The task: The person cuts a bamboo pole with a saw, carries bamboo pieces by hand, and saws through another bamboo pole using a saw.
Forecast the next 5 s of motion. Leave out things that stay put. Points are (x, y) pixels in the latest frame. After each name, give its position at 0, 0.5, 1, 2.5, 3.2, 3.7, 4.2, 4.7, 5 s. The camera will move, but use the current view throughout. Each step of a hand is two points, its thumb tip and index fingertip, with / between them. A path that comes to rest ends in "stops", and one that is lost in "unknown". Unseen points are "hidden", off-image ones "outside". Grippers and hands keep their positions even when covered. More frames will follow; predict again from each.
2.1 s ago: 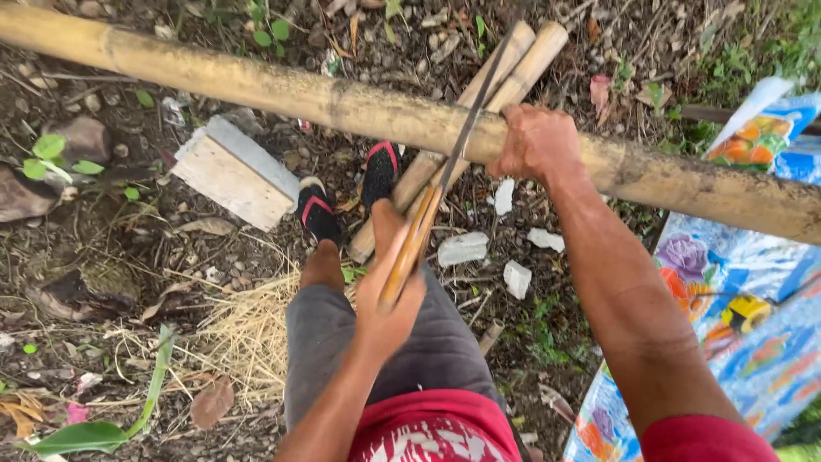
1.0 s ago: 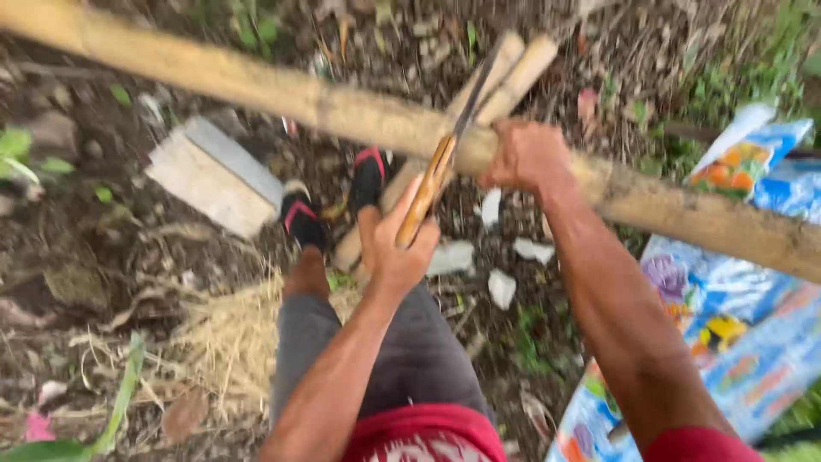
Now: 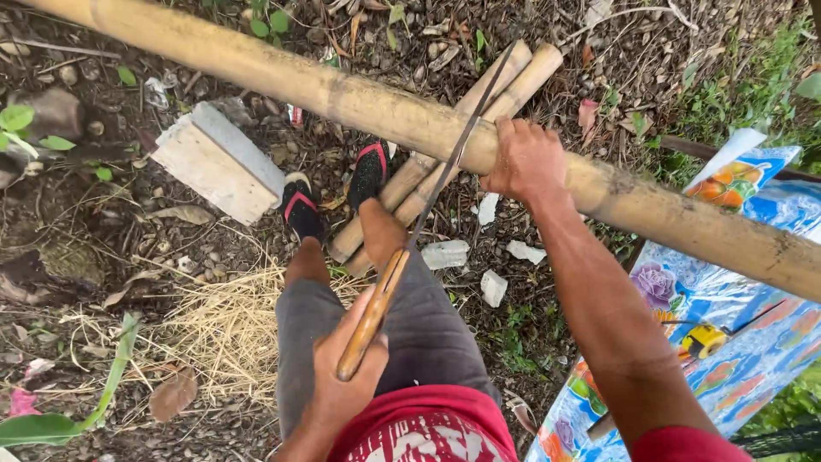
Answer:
hand saw with wooden handle: (421, 225) (468, 126) (448, 167) (396, 259) (462, 146) (456, 156) (407, 236) (454, 116) (450, 131)
thick bamboo pole: (423, 128) (428, 133) (461, 132) (456, 131) (458, 126) (464, 144) (463, 144) (465, 160) (464, 156)
left hand: (386, 327)/(376, 278) (452, 212)/(434, 165) (426, 259)/(412, 208) (364, 374)/(350, 320) (429, 227)/(418, 179) (432, 230)/(420, 179) (375, 335)/(363, 281) (438, 203)/(424, 156) (424, 215)/(411, 164)
right hand: (488, 184)/(506, 127) (488, 189)/(501, 125) (488, 183)/(494, 139) (494, 180)/(494, 139) (494, 173)/(500, 131) (479, 186)/(494, 141) (479, 182)/(487, 148) (469, 195)/(482, 133) (472, 190)/(485, 134)

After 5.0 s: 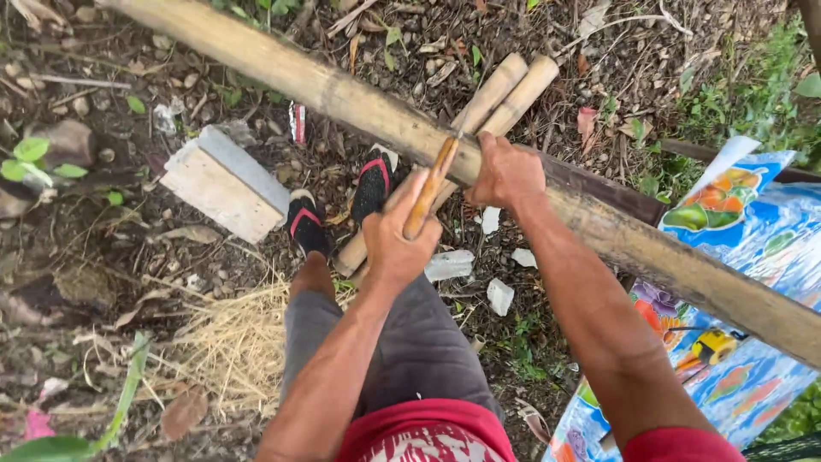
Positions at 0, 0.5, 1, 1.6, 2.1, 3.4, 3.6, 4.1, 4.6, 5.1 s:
hand saw with wooden handle: (454, 139) (458, 138) (462, 125) (425, 198) (466, 134) (392, 258) (459, 144) (451, 145) (430, 154) (368, 271)
thick bamboo pole: (468, 162) (475, 154) (471, 152) (471, 155) (475, 159) (468, 154) (470, 150) (440, 168) (433, 160) (433, 155)
left hand: (429, 221)/(417, 171) (424, 236)/(417, 192) (441, 202)/(428, 154) (401, 274)/(393, 247) (440, 210)/(433, 163) (358, 361)/(349, 313) (429, 226)/(425, 184) (445, 206)/(425, 163) (398, 255)/(387, 208) (330, 374)/(318, 326)
right hand: (477, 195)/(489, 140) (480, 187)/(495, 143) (480, 198)/(490, 137) (476, 190)/(494, 142) (481, 197)/(493, 148) (484, 198)/(479, 151) (487, 193)/(490, 146) (468, 203)/(467, 156) (454, 204)/(467, 156) (459, 199)/(466, 150)

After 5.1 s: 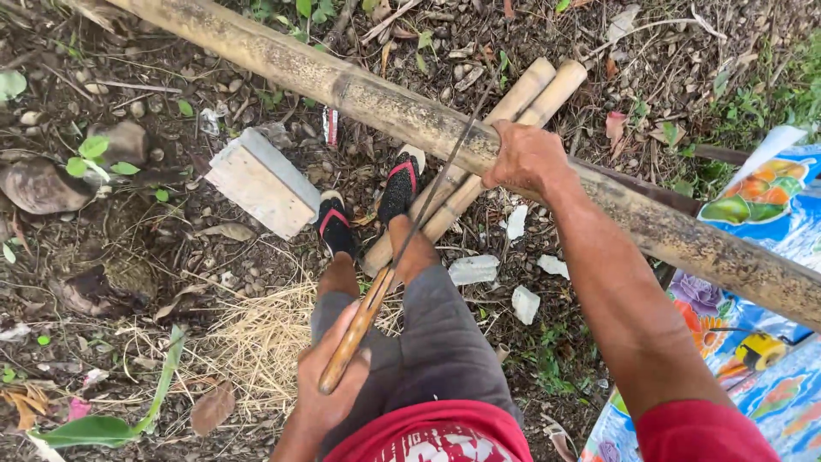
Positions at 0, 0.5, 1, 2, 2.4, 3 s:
hand saw with wooden handle: (400, 254) (468, 148) (466, 139) (403, 255) (302, 254) (280, 236)
thick bamboo pole: (462, 144) (468, 138) (467, 158) (483, 141) (589, 245) (593, 219)
left hand: (364, 354)/(352, 306) (441, 211)/(437, 167) (425, 228)/(417, 186) (345, 363)/(336, 314) (294, 355)/(277, 320) (262, 329)/(250, 284)
right hand: (488, 186)/(494, 139) (485, 175)/(513, 136) (494, 197)/(492, 151) (508, 169)/(526, 131) (481, 169)/(504, 140) (598, 129)/(673, 86)

